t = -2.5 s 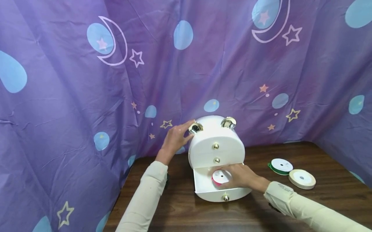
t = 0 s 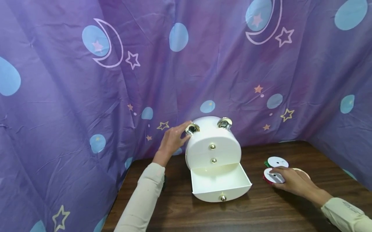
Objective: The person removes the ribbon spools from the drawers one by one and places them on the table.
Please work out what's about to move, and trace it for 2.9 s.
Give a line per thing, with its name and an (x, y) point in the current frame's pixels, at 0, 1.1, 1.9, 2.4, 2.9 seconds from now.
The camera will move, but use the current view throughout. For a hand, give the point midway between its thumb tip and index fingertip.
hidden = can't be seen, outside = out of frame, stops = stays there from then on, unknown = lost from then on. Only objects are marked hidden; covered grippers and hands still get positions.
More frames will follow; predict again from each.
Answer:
white drawer with gold knob: (220, 187) (220, 187) (221, 187) (218, 178) (216, 174)
right hand: (274, 176) (235, 189) (227, 197) (224, 186) (220, 179)

